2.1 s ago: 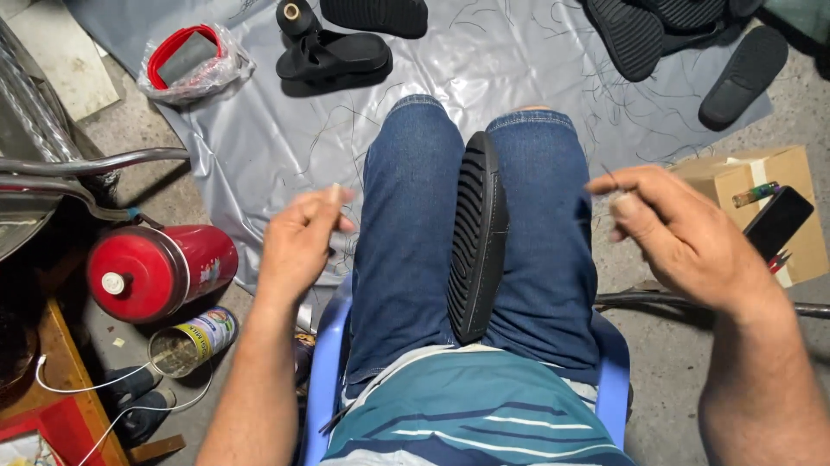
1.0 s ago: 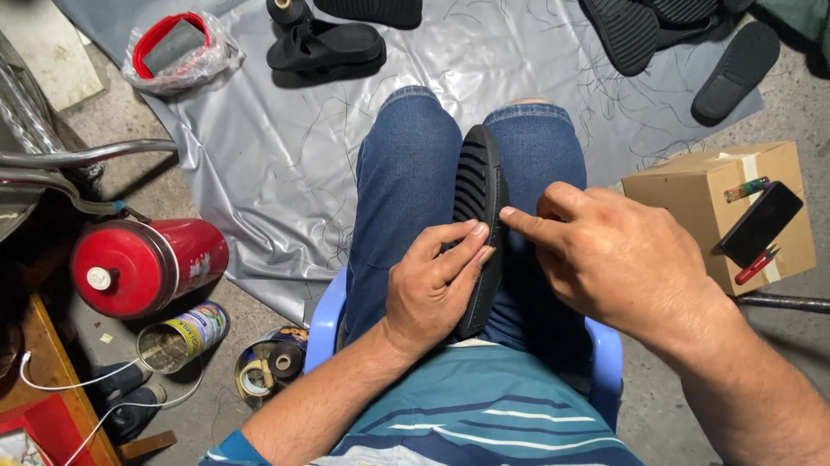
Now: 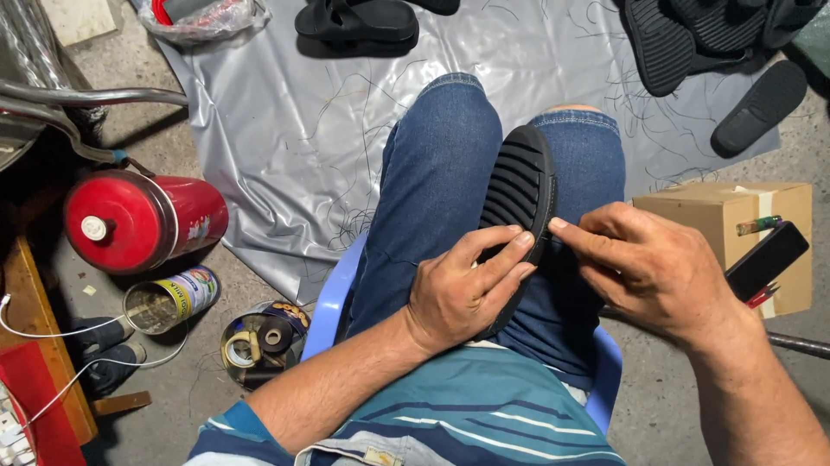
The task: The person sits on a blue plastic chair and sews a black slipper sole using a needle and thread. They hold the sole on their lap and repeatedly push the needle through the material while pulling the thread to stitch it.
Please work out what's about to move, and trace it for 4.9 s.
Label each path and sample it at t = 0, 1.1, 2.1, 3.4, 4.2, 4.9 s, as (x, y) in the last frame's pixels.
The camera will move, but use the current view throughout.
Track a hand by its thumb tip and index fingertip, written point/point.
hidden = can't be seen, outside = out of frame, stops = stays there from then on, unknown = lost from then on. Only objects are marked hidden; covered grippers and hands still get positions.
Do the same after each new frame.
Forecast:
black slipper with ribbed sole: (519, 220) (517, 226) (524, 237) (512, 231) (509, 232) (502, 243)
sewing awl needle: (555, 230) (549, 229) (643, 273) (608, 170) (568, 283) (534, 241)
black sewing thread: hidden (510, 259) (578, 240) (547, 192) (526, 268) hidden
left hand: (526, 264)/(527, 238) (495, 268)/(508, 265) (547, 240)/(559, 226) (495, 243)/(519, 209) (502, 296)/(497, 232) (486, 271)/(482, 226)
right hand: (584, 252)/(554, 223) (570, 253)/(550, 223) (621, 278)/(621, 194) (567, 192)/(565, 203) (531, 288)/(531, 292) (569, 270)/(531, 233)

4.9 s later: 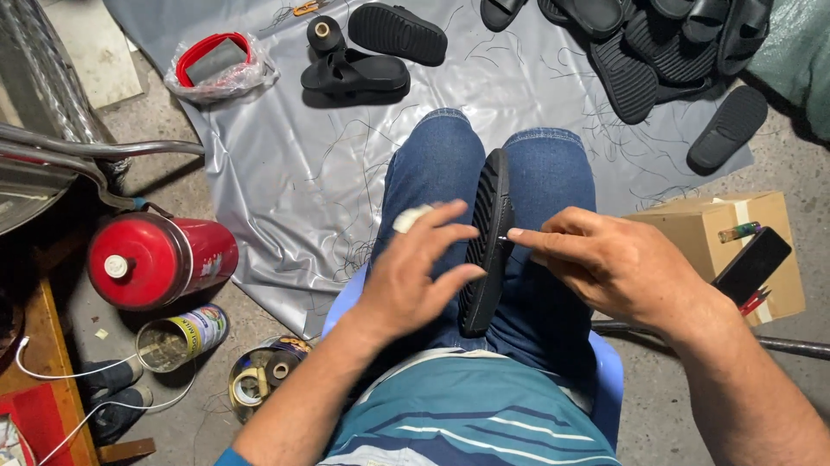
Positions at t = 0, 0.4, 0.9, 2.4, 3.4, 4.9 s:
sewing awl needle: (516, 241) (517, 238) hidden hidden (530, 260) (621, 216)
left hand: (475, 268)/(468, 228) (493, 263)/(481, 237) (495, 264)/(497, 244) (474, 258)/(526, 212) (490, 283)/(495, 274) (348, 187)/(350, 184)
right hand: (550, 264)/(512, 234) (551, 259)/(509, 231) (549, 269)/(520, 229) (544, 273)/(526, 234) (527, 264)/(532, 261) (618, 233)/(591, 212)

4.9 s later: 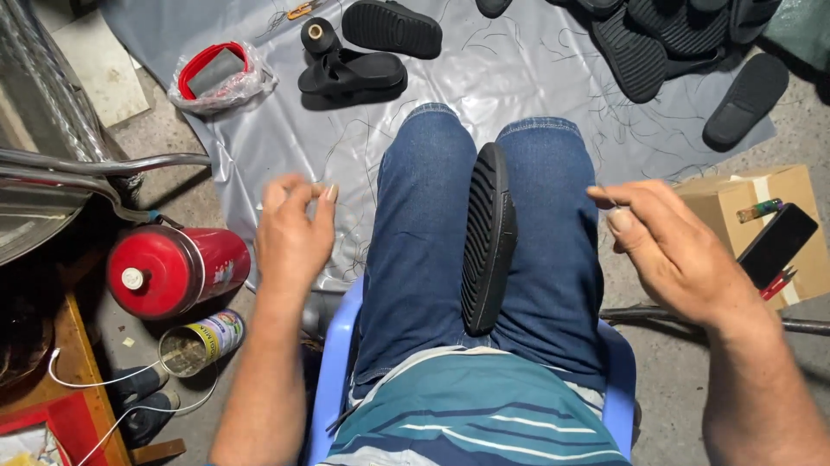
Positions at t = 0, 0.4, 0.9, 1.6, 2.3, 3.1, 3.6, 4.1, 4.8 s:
black slipper with ribbed sole: (488, 239) (487, 238) (487, 237) (493, 221) (488, 236) (494, 243) (493, 236) stops
sewing awl needle: (615, 205) (519, 226) (519, 226) (516, 221) (518, 223) (606, 235) (543, 237) (579, 183) (550, 240)
black sewing thread: (551, 203) hidden hidden hidden (479, 215) (542, 228) (513, 251) (533, 210) (511, 241)
left hand: (336, 191)/(339, 188) (495, 258)/(482, 226) (492, 256)/(482, 228) (503, 256)/(503, 234) (481, 233)/(481, 212) (517, 231)/(523, 224) (492, 262)/(501, 243) (482, 292)/(494, 254) (499, 273)/(481, 200)
right hand: (612, 224)/(584, 202) (559, 244)/(514, 217) (564, 239)/(510, 218) (535, 236)/(521, 217) (534, 246)/(520, 219) (575, 251)/(560, 180) (528, 252)/(531, 251) (557, 187)/(545, 203) (525, 245)/(521, 258)

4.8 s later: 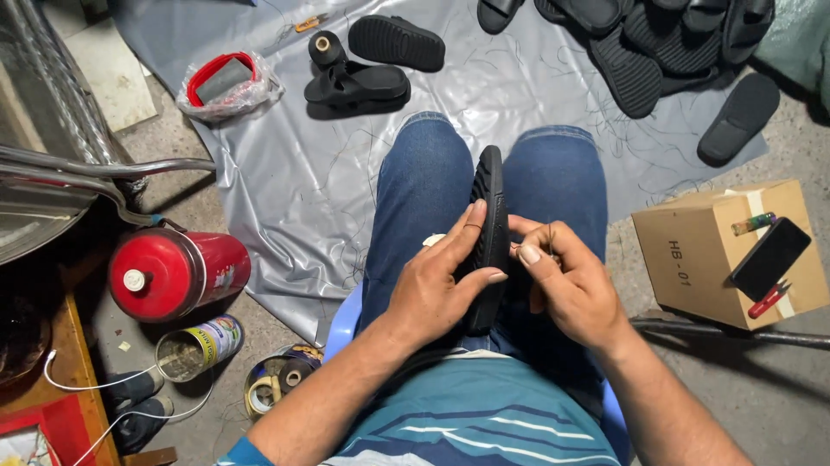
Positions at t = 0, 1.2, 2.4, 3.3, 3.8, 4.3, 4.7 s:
black slipper with ribbed sole: (489, 238) (480, 223) (490, 209) (493, 222) (491, 224) (486, 227) (483, 233)
sewing awl needle: (550, 246) (506, 234) (517, 218) (516, 221) (567, 208) (522, 237) (527, 232)
black sewing thread: (512, 246) hidden hidden hidden (533, 214) (506, 237) (505, 251)
left hand: (501, 277)/(484, 206) (484, 259)/(472, 235) (490, 253)/(502, 227) (484, 241)/(496, 205) (511, 248)/(515, 201) (489, 243)/(495, 235) (481, 269)/(491, 256)
right hand: (526, 250)/(522, 263) (547, 254)/(505, 228) (535, 231)/(520, 212) (535, 247)/(511, 217) (610, 249)/(565, 202) (524, 242)/(531, 259) (518, 253)/(514, 253)

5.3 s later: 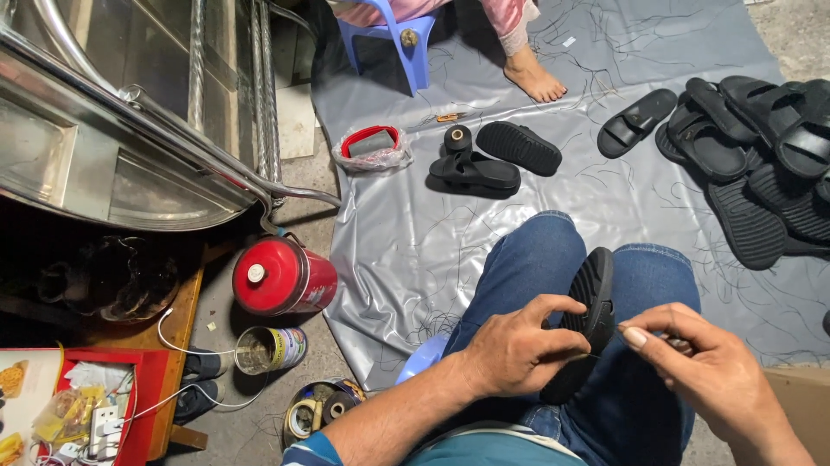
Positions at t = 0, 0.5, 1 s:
sewing awl needle: (635, 330) (675, 320) (687, 313)
black sewing thread: (613, 329) (618, 311) (616, 309)
left hand: (576, 358)/(586, 349) (559, 374)/(577, 383) (579, 339)/(583, 306)
right hand: (631, 336)/(622, 336) (636, 307)/(630, 313) (645, 300)/(643, 312)

